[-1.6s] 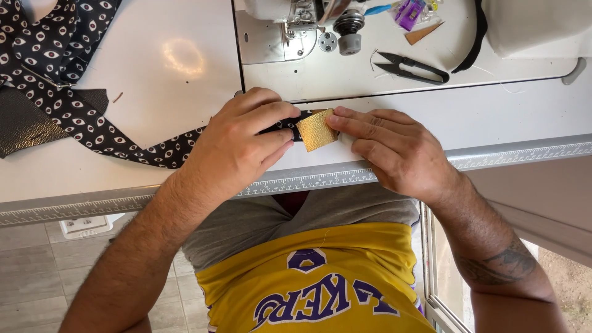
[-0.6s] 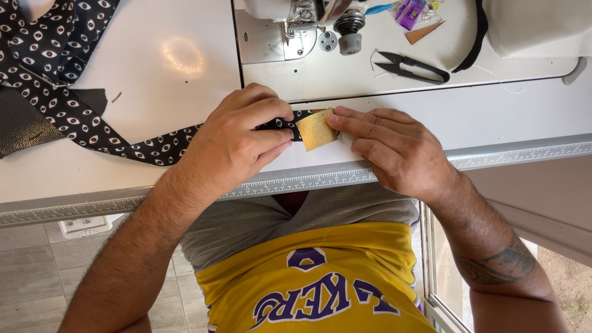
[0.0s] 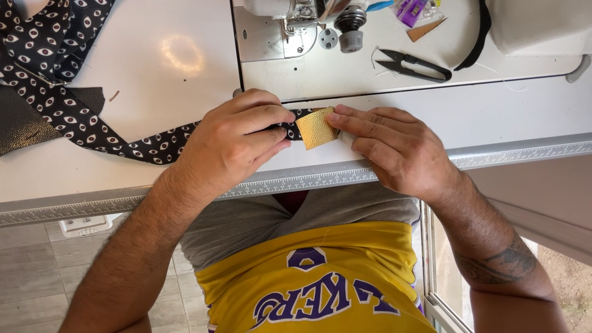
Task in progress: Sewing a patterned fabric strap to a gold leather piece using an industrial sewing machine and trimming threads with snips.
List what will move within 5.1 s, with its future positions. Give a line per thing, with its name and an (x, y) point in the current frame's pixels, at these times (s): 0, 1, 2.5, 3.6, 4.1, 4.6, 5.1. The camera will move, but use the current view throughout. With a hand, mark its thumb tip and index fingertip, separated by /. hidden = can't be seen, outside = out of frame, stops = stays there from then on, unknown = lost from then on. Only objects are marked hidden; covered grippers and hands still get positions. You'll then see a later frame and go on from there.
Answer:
gold leather piece with metal clasp: (317, 129) (321, 139) (317, 117) (318, 112) stops
left hand: (293, 139)/(280, 134) (290, 134)/(287, 136) (296, 131)/(287, 135) (305, 121)/(284, 121) (298, 121)/(285, 126) stops
right hand: (350, 143)/(356, 147) (339, 160)/(332, 155) (343, 152)/(346, 149) (345, 144)/(353, 151) stops

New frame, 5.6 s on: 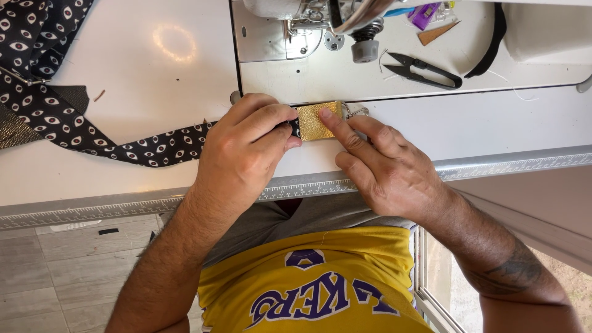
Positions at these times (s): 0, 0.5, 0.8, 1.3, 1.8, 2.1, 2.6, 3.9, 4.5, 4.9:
gold leather piece with metal clasp: (320, 121) (319, 122) (318, 121) (320, 121) (319, 122) (322, 122) (320, 122) (322, 149) (322, 147) (323, 139)
left hand: (301, 129)/(286, 135) (302, 126)/(285, 135) (304, 128)/(290, 128) (306, 138)/(296, 121) (306, 137)/(292, 120) (306, 136)/(291, 122) (305, 134)/(301, 113) (302, 157)/(305, 124) (307, 156)/(306, 116) (308, 150)/(301, 114)
right hand: (346, 157)/(355, 163) (346, 157)/(356, 163) (345, 158)/(355, 163) (345, 158)/(355, 163) (347, 157)/(357, 164) (349, 159)/(358, 165) (349, 159)/(356, 162) (343, 183)/(356, 181) (350, 175)/(357, 178) (348, 171)/(354, 173)

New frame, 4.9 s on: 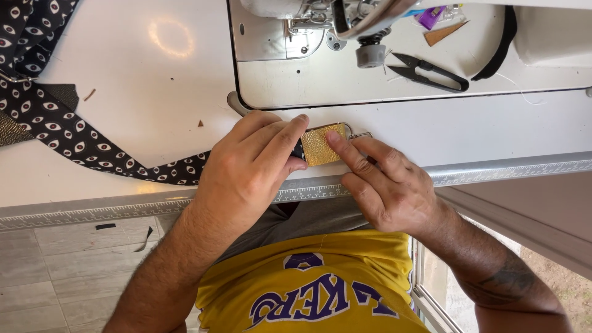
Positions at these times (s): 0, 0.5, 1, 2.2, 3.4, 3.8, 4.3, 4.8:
left hand: (308, 156)/(302, 119) (309, 154)/(302, 121) (311, 160)/(303, 116) (325, 156)/(307, 149) (327, 157)/(292, 156) (319, 154)/(290, 149) (320, 154)/(289, 152) (317, 150)/(310, 139)
right hand: (350, 179)/(356, 180) (348, 177)/(356, 180) (354, 177)/(359, 183) (417, 108)/(413, 119) (332, 146)/(338, 145) (330, 150)/(339, 145) (330, 152)/(338, 144) (327, 149)/(332, 140)

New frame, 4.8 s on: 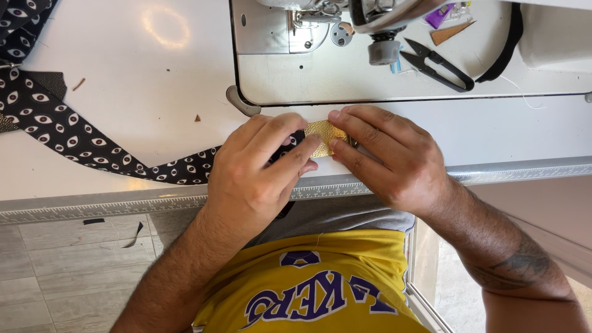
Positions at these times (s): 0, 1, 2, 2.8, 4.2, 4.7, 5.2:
black eye-patterned fabric strap: (54, 122) (39, 135) (38, 112) (36, 107) (28, 108) (27, 110) (22, 109)
gold leather piece with metal clasp: (325, 139) (316, 122) (294, 53) (292, 51) (293, 52) (294, 51) (290, 46)
left hand: (319, 150)/(312, 138) (300, 130)/(292, 125) (286, 64)/(274, 55) (270, 73)/(268, 40) (279, 60)/(265, 67) (300, 66)/(267, 65) (295, 61)/(263, 59)
right hand: (330, 149)/(335, 139) (347, 108)/(336, 111) (341, 52)/(310, 53) (337, 50)/(309, 51) (337, 53)/(308, 55) (332, 59)/(310, 56) (332, 59)/(311, 48)

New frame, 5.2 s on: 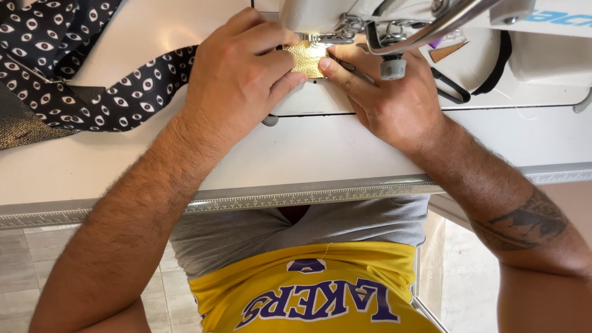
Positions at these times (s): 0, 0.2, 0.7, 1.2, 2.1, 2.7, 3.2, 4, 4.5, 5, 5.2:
black eye-patterned fabric strap: (76, 112) (76, 113) (72, 110) (64, 104) (44, 93) (43, 100) (44, 103) (68, 99) (65, 101) (60, 102) (60, 103)
left hand: (309, 72)/(282, 70) (308, 70)/(283, 69) (307, 67)/(282, 68) (305, 71)/(288, 63) (305, 61)/(299, 56) (306, 60)/(298, 60) (304, 68)/(300, 63) (308, 69)/(295, 62) (308, 70)/(292, 63) (308, 65)/(294, 61) (307, 65)/(293, 60)
right hand: (343, 70)/(325, 61) (341, 71)/(324, 60) (345, 69)/(324, 58) (346, 71)/(325, 55) (439, 65)/(435, 52) (483, 107)/(480, 98) (320, 105)/(316, 85) (348, 109)/(367, 76) (349, 107)/(368, 75) (331, 106)/(336, 77) (332, 105)/(335, 75)

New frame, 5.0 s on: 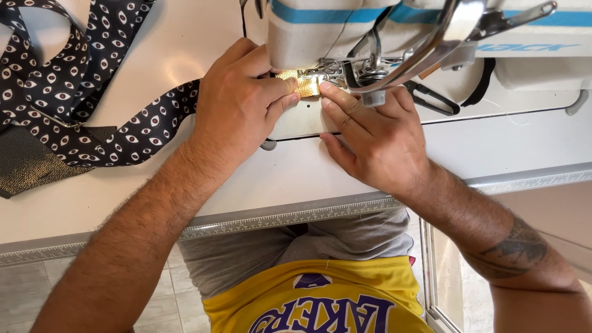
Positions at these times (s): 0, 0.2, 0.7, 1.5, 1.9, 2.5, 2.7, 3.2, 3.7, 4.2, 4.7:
gold leather piece with metal clasp: (302, 83) (302, 84) (303, 82) (302, 75) (302, 73) (300, 73) (301, 74) (300, 72) (292, 73) (288, 67) (299, 84)
left hand: (299, 92)/(286, 90) (299, 92)/(285, 90) (299, 88)/(286, 83) (294, 80)/(281, 72) (295, 76)/(274, 68) (294, 74)/(273, 66) (295, 73)/(272, 65) (297, 73)/(273, 64) (275, 62)/(263, 75) (268, 65)/(275, 65) (281, 121)/(283, 120)
right hand: (323, 129)/(326, 102) (324, 128)/(325, 101) (324, 126)/(325, 97) (325, 119)/(324, 88) (324, 119)/(323, 84) (325, 119)/(322, 84) (327, 119)/(325, 89) (345, 117)/(349, 90) (338, 104)/(338, 89) (338, 103)/(337, 98) (342, 117)/(342, 120)

